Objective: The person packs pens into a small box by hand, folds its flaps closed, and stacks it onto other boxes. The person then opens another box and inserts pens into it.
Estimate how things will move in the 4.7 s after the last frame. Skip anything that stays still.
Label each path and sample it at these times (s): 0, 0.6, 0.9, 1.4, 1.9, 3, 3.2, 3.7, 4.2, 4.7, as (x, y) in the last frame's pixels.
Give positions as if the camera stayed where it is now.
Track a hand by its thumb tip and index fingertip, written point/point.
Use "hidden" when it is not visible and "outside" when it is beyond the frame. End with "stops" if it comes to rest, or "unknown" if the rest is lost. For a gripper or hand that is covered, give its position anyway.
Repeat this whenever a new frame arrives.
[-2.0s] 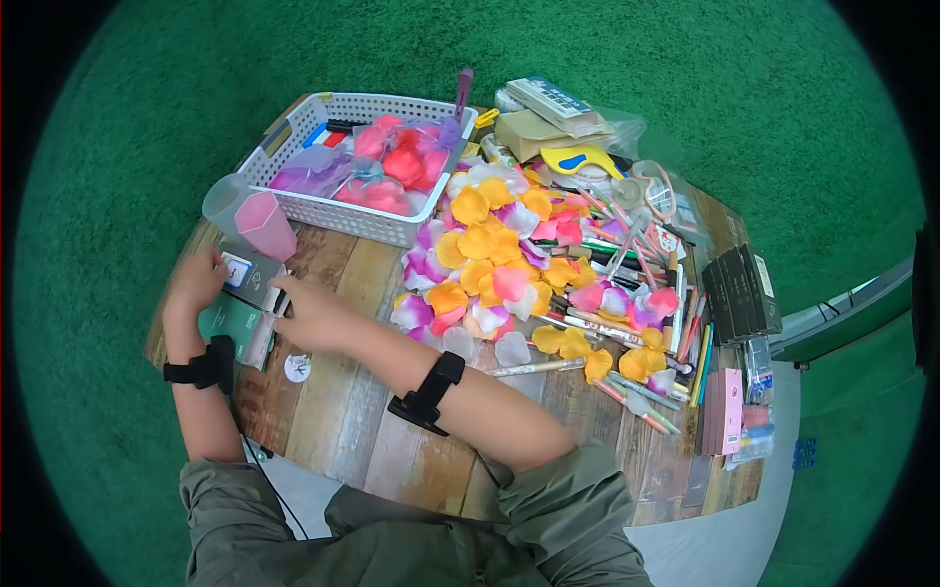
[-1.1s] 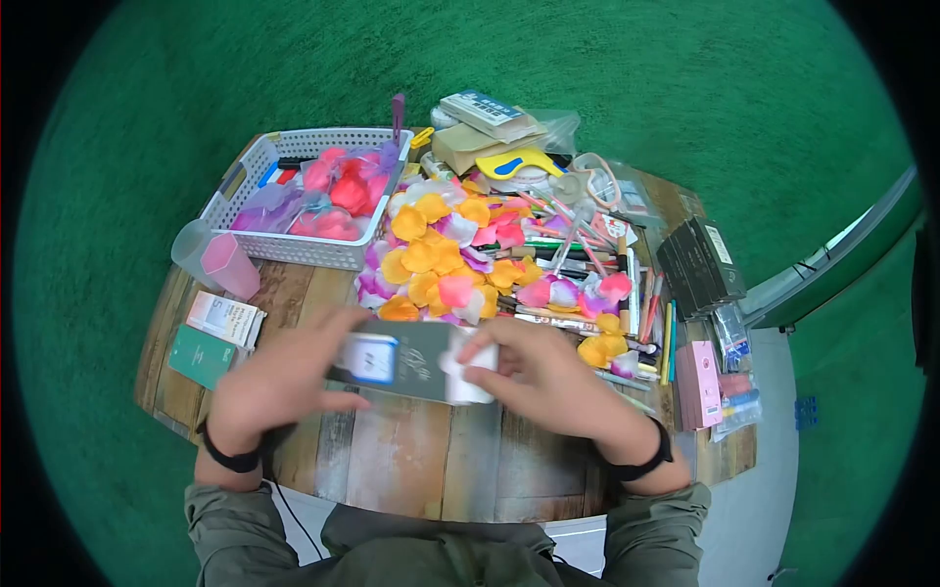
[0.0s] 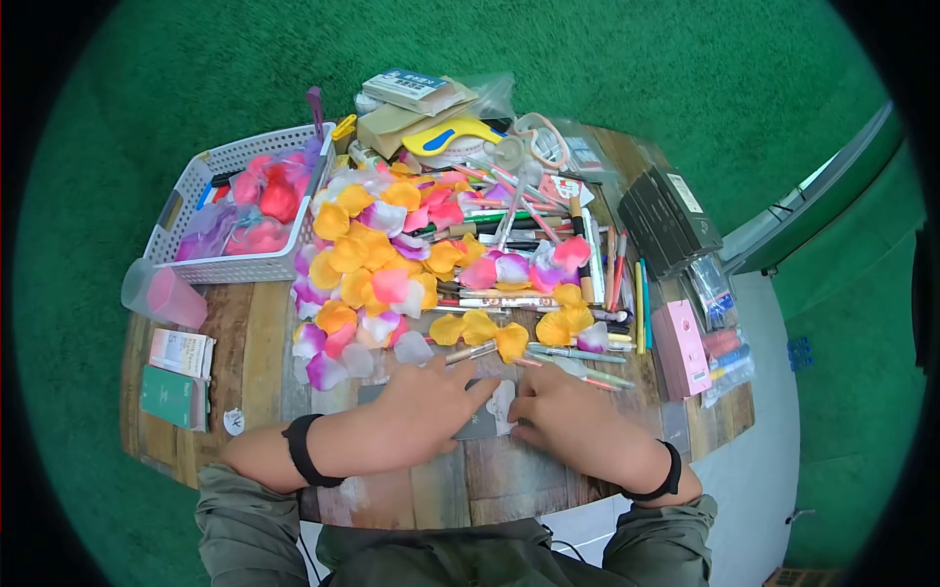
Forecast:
left hand: (445, 443)/(489, 380) (446, 440)/(468, 385) (446, 439)/(464, 386) (469, 443)/(474, 388) (474, 440)/(472, 391) (436, 434)/(458, 375) (434, 419)/(458, 360) (437, 420)/(461, 360) (428, 433)/(447, 367) unknown
right hand: (520, 430)/(518, 416) (508, 440)/(511, 429) (498, 442)/(505, 419) (501, 444)/(511, 421) (507, 434)/(506, 380) (502, 435)/(501, 375) (503, 429)/(505, 368) (506, 423)/(511, 363) (517, 429)/(514, 360) (517, 429)/(517, 364)

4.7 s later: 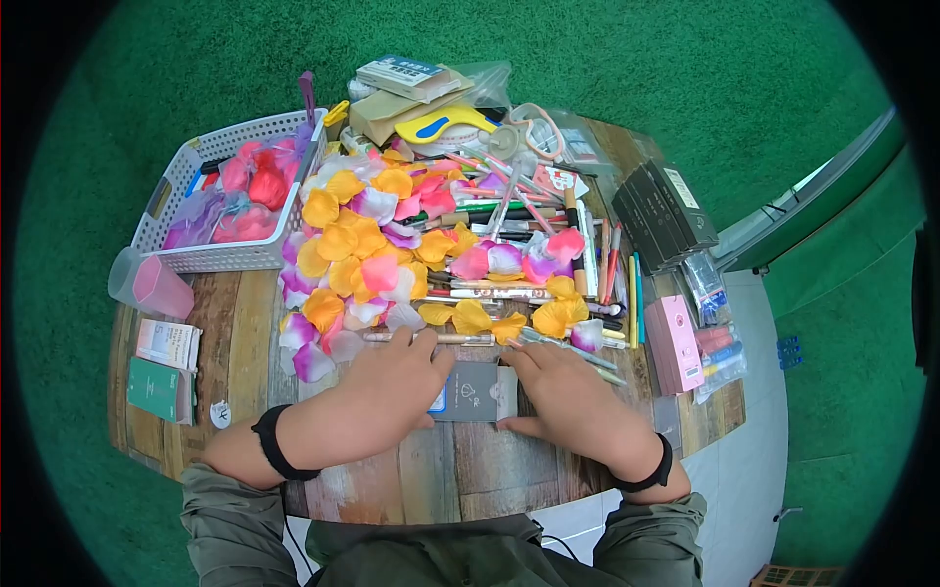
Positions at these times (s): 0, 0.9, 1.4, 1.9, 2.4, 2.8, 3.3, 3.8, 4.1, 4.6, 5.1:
dark gray flat pen box: (451, 392) (464, 395) (479, 396) stops
right hand: (509, 423)/(509, 357) (506, 416)/(508, 361) (592, 324)/(590, 304) (606, 310)/(606, 294) (606, 307)/(604, 285) (607, 311)/(604, 291) (606, 311)/(600, 291) (610, 306)/(604, 296) (605, 298)/(596, 294) (602, 297)/(593, 285) (593, 302)/(580, 274)

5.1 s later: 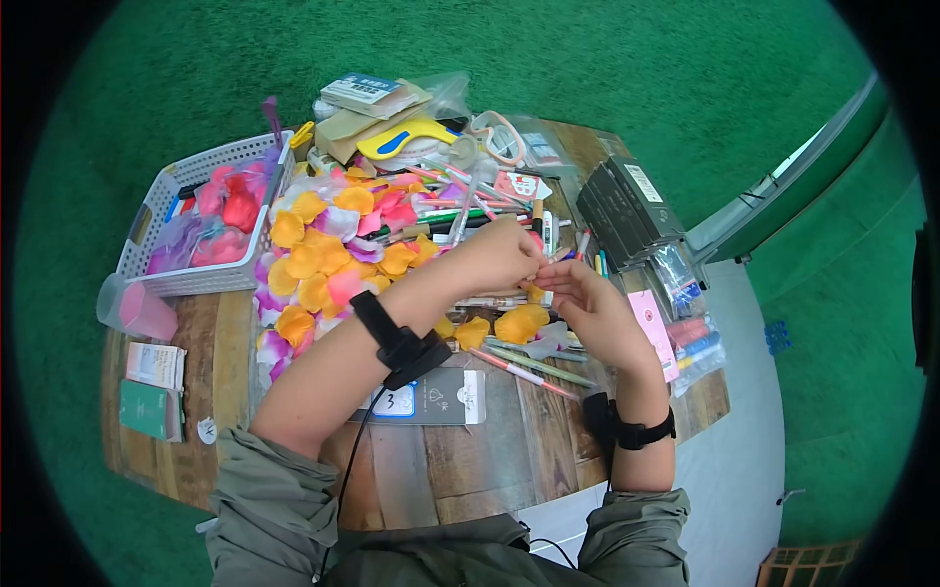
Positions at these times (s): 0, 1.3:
peach pink pen with clear cap: (548, 266) (508, 380)
left hand: (534, 273)/(535, 279) (441, 409)/(455, 387)
right hand: (554, 303)/(539, 276) (549, 381)/(547, 368)

